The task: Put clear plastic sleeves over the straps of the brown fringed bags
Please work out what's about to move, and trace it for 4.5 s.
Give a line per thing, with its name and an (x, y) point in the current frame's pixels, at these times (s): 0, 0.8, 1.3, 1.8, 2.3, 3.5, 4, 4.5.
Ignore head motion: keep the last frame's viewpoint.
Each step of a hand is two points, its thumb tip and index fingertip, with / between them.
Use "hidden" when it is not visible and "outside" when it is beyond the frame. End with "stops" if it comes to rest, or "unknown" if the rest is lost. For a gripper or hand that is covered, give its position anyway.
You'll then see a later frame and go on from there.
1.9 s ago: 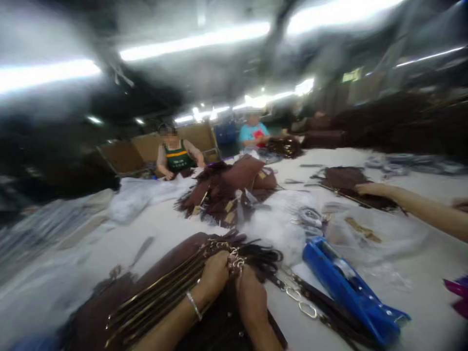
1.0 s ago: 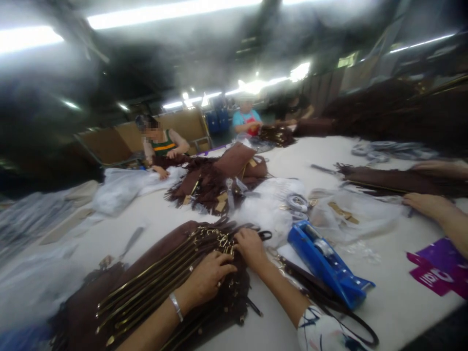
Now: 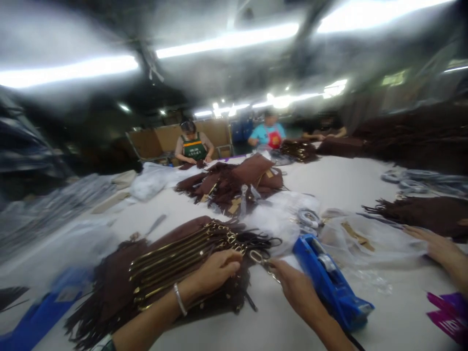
dark wrist strap with gold clasp: (282, 279) (299, 344) (298, 321) (290, 306) (284, 296) (268, 304) hidden hidden
left hand: (238, 268)/(246, 261) (250, 290)/(246, 308) (232, 281)/(238, 273) (229, 274)/(234, 268) (234, 263)/(233, 261) (234, 264)/(238, 265) unknown
right hand: (277, 271)/(268, 266) (250, 313)/(243, 300) (256, 289)/(251, 282) (247, 271)/(246, 271) (244, 265)/(242, 261) (242, 266)/(240, 267) (285, 224)/(285, 216) (279, 246)/(278, 231)

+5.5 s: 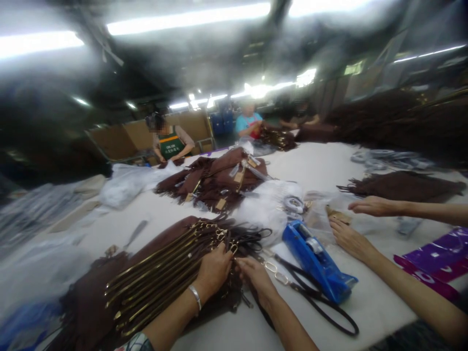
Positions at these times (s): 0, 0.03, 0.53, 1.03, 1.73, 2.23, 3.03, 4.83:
dark wrist strap with gold clasp: (258, 299) (258, 299) (239, 274) (238, 273) (262, 314) (237, 260) (241, 260) hidden
dark wrist strap with gold clasp: (298, 273) (298, 273) (298, 273) (298, 273) (298, 273) (298, 273) (298, 273) (255, 295)
left hand: (228, 260)/(231, 259) (229, 259)/(231, 258) (225, 261)/(232, 266) (225, 262)/(231, 267) (226, 263)/(230, 262) (228, 259)/(231, 258) (231, 263)/(231, 262) (254, 287)/(257, 294)
right hand: (240, 259)/(236, 263) (240, 259)/(237, 264) (235, 265)/(237, 264) (235, 269)/(237, 277) (239, 265)/(235, 264) (237, 262)/(233, 256) (242, 262)/(239, 260) (267, 288)/(267, 301)

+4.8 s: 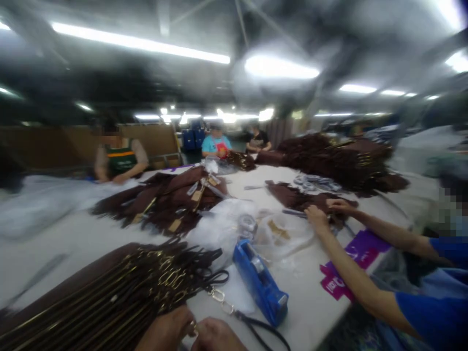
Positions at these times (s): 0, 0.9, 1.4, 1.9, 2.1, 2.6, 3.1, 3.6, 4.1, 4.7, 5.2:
dark wrist strap with gold clasp: (195, 333) outside outside (219, 337) (221, 335) (217, 324) (211, 322) (215, 332) (202, 258) hidden hidden
dark wrist strap with gold clasp: (260, 329) (260, 329) (260, 329) (260, 329) (260, 329) (260, 329) (260, 329) (260, 329) (260, 329) (255, 339) outside
left hand: (191, 323)/(194, 332) outside (168, 332)/(175, 331) (153, 298)/(162, 296) (152, 293)/(161, 294) (161, 328)/(163, 302) (162, 304)/(163, 300) (165, 294)/(165, 295) (162, 310)/(173, 302) (163, 318)/(180, 294) (188, 336)/(189, 342)
right hand: (200, 322)/(201, 339) outside (190, 341)/(184, 342) (183, 309)/(180, 309) (184, 307)/(181, 310) (181, 303)/(178, 300) (178, 300)/(174, 298) (182, 305)/(176, 301) (185, 272)/(185, 273) (216, 307)/(216, 313) (191, 342)/(190, 335)

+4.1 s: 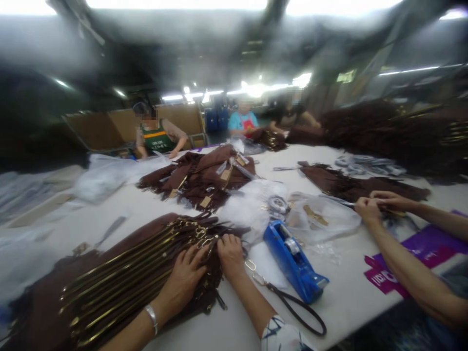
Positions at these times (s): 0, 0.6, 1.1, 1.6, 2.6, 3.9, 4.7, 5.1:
dark wrist strap with gold clasp: (294, 306) (294, 338) outside outside (254, 315) (236, 309) (232, 305) (217, 235)
left hand: (203, 274)/(211, 269) (205, 281)/(218, 264) (229, 300)/(230, 305) (231, 307)/(235, 315) (194, 275)/(201, 269) (211, 271)/(209, 271) (207, 282)/(210, 271) (204, 279)/(210, 267)
right hand: (220, 246)/(219, 247) (251, 280)/(250, 285) (234, 306)/(231, 300) (240, 316)/(233, 321) (220, 278)/(215, 276) (217, 275)/(216, 273) (210, 274)/(211, 262) (228, 269)/(228, 261)

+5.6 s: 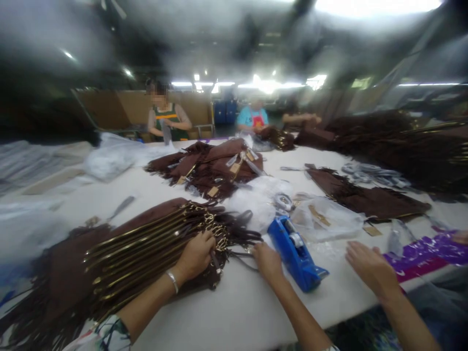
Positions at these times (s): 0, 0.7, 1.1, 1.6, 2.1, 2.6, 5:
dark wrist strap with gold clasp: hidden (265, 246) (238, 317) (246, 303) (250, 335) (237, 332) (264, 299)
left hand: (209, 253)/(215, 253) (211, 245)/(211, 248) (211, 259)/(219, 257) (231, 267)/(231, 269) (221, 283)/(223, 288) (218, 298)/(218, 305) (220, 263)/(219, 257)

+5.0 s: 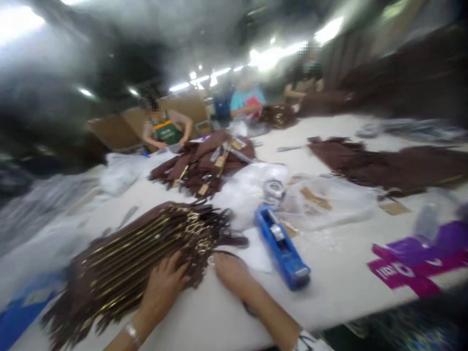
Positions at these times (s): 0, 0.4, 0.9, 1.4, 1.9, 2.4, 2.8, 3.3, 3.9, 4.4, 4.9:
dark wrist strap with gold clasp: (241, 297) (212, 267) (203, 276) (204, 271) (196, 331) (190, 331) (190, 330) (189, 331) (203, 247) (203, 224) hidden
left hand: (190, 265)/(191, 258) (176, 277)/(177, 276) (184, 276)/(188, 276) (191, 274)/(198, 277) (178, 277)/(181, 275) (181, 267)/(179, 271) (178, 269)/(180, 270) (184, 263)/(186, 265) (175, 283)/(179, 267) (170, 257)/(173, 255) (169, 275)/(175, 274)
right hand: (209, 273)/(208, 263) (214, 270)/(210, 267) (193, 284)/(195, 283) (207, 284)/(206, 281) (193, 274)/(193, 267) (192, 270)/(194, 269) (192, 270)/(194, 267) (192, 268)/(195, 267) (190, 260)/(189, 262) (193, 247)/(193, 245) (184, 274)/(187, 274)

